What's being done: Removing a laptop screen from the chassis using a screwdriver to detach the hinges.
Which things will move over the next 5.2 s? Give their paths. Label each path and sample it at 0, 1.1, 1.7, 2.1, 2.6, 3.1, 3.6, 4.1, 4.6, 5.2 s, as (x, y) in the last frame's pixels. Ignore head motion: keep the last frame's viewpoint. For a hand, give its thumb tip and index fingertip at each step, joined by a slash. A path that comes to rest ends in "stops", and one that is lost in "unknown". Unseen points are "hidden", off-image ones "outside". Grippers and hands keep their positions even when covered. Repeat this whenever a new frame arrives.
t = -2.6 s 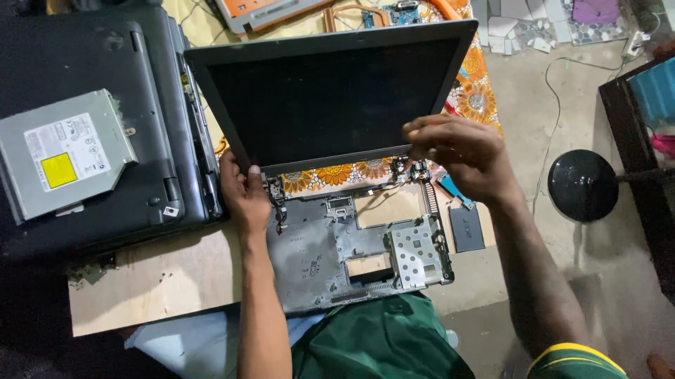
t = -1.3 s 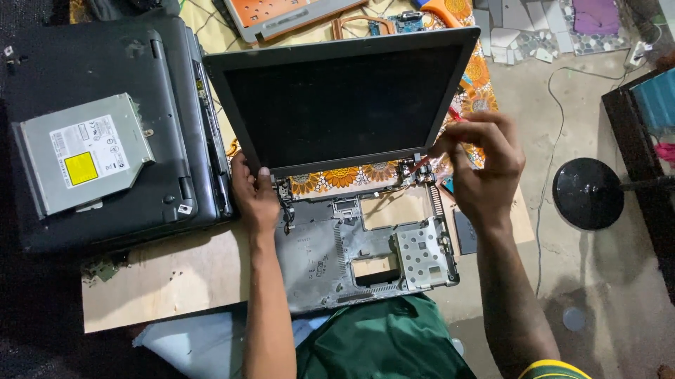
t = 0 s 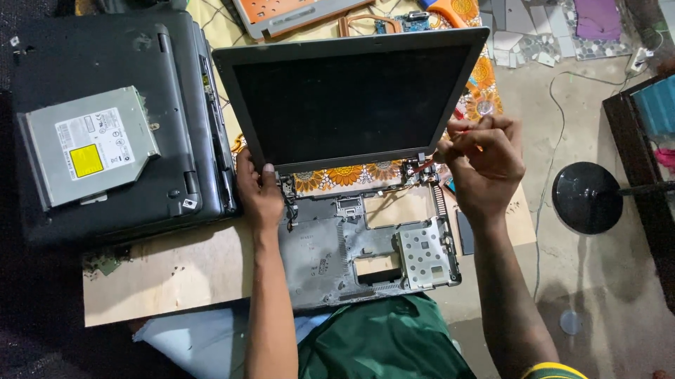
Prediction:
red screwdriver with brown grip: (447, 151) (454, 151) (457, 151) (458, 152) (463, 150) (466, 149) (469, 150) (466, 150) (477, 156) (464, 197)
right hand: (443, 138)/(458, 138) (463, 144)/(476, 127) (465, 143)/(483, 130) (471, 141)/(490, 127) (478, 140)/(500, 125) (482, 140)/(506, 124) (487, 142)/(518, 127) (484, 143)/(510, 128) (497, 152)/(527, 139) (417, 178)/(412, 174)

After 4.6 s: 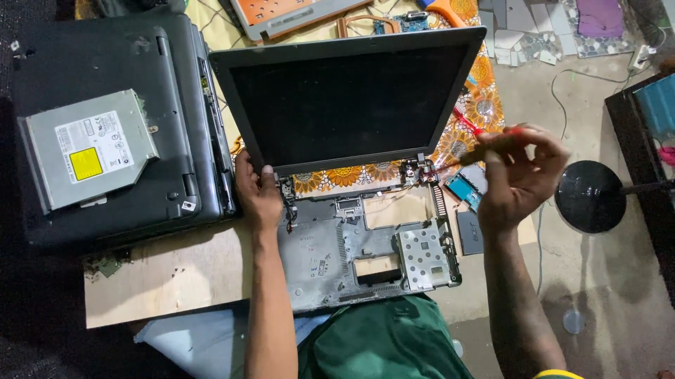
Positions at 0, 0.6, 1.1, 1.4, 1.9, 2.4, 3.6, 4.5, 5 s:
grey-framed laptop screen: (347, 104) (350, 105) (353, 105) (354, 103) (343, 103) (308, 115) (352, 99) stops
red screwdriver with brown grip: (474, 156) (463, 197) (463, 191) (463, 193) (313, 248) (209, 266) (447, 173) (439, 161) (435, 163)
right hand: (494, 151)/(523, 138) (416, 178)/(411, 174) (412, 183)/(419, 175) (417, 185)/(423, 177) (263, 257)/(262, 255) (177, 290)/(178, 289) (461, 165)/(492, 154) (448, 156)/(474, 141) (444, 157)/(470, 142)

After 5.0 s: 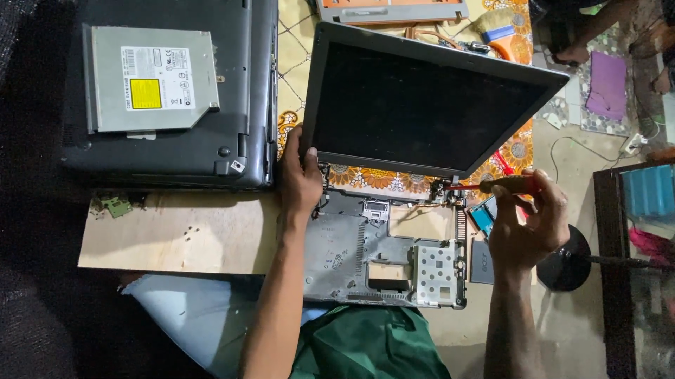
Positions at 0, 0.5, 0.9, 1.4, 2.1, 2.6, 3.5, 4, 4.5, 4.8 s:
red screwdriver with brown grip: (493, 186) (494, 188) (494, 188) (494, 186) (500, 169) (501, 177) (496, 178) (505, 175) (502, 180) (502, 180)
right hand: (502, 182)/(536, 175) (503, 186)/(537, 179) (503, 186)/(539, 179) (504, 183)/(538, 174) (506, 157)/(540, 142) (512, 169)/(551, 158) (509, 167)/(544, 156) (522, 157)/(560, 153) (513, 167)/(553, 157) (514, 166)/(553, 157)

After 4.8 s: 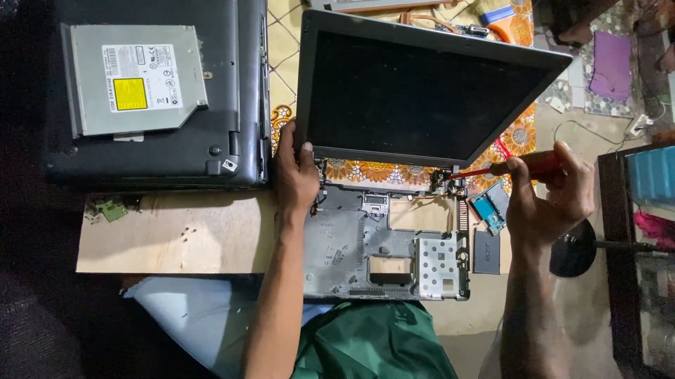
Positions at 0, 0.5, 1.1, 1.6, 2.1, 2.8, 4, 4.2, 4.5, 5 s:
red screwdriver with brown grip: (502, 169) (492, 170) (494, 164) (496, 162) (504, 163) (503, 166) (504, 172) (500, 166) (504, 166) (486, 160)
right hand: (515, 155)/(555, 144) (487, 164)/(522, 152) (507, 147)/(530, 138) (511, 154)/(530, 139) (523, 165)/(530, 144) (502, 157)/(513, 139) (500, 152)/(525, 151) (510, 159)/(538, 132) (481, 155)/(555, 130) (459, 165)/(471, 161)

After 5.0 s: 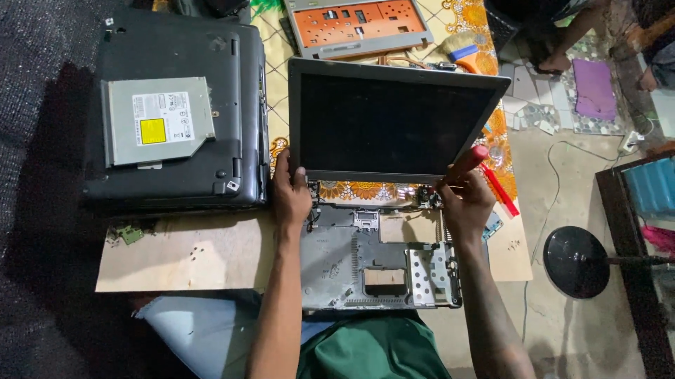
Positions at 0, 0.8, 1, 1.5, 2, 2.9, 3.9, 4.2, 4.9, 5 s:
red screwdriver with brown grip: (459, 171) (463, 176) (467, 176) (462, 177) (465, 177) (481, 185) (484, 181) (489, 145) (495, 145) (498, 150)
right hand: (436, 177)/(445, 173) (437, 188)/(442, 174) (438, 189)/(439, 175) (435, 184)/(439, 175) (438, 181)/(442, 176) (448, 187)/(455, 181) (464, 170)/(475, 168) (458, 142)/(463, 140) (468, 143)/(470, 144) (470, 143)/(472, 146)

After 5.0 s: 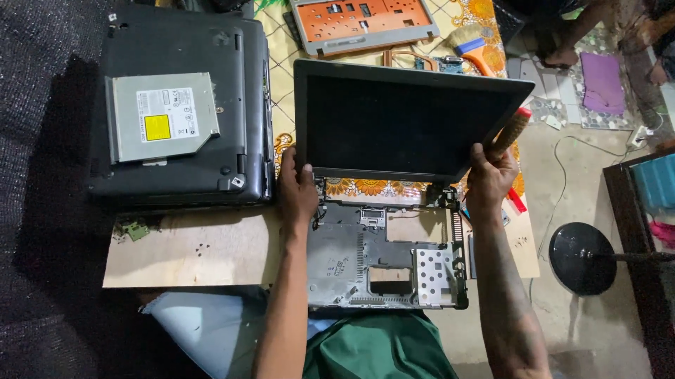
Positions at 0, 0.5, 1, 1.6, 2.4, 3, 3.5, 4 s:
grey-framed laptop screen: (402, 123) (397, 126) (397, 126) (398, 126) (398, 123) (401, 121) (407, 111) (389, 107)
red screwdriver with brown grip: (504, 144) (489, 156) (483, 161) (484, 162) (483, 163) (490, 161) (500, 158) (506, 155)
left hand: (305, 165)/(292, 147) (306, 163)/(300, 146) (307, 163)/(301, 146) (300, 162)/(300, 146) (303, 161)/(307, 144) (300, 163)/(298, 145) (300, 157)/(294, 136) (278, 175)/(272, 150)
right hand: (476, 138)/(478, 140) (471, 145)/(468, 164) (472, 153)/(464, 180) (475, 157)/(464, 183) (471, 159)/(462, 180) (475, 152)/(467, 176) (486, 147)/(475, 166) (484, 147)/(476, 157)

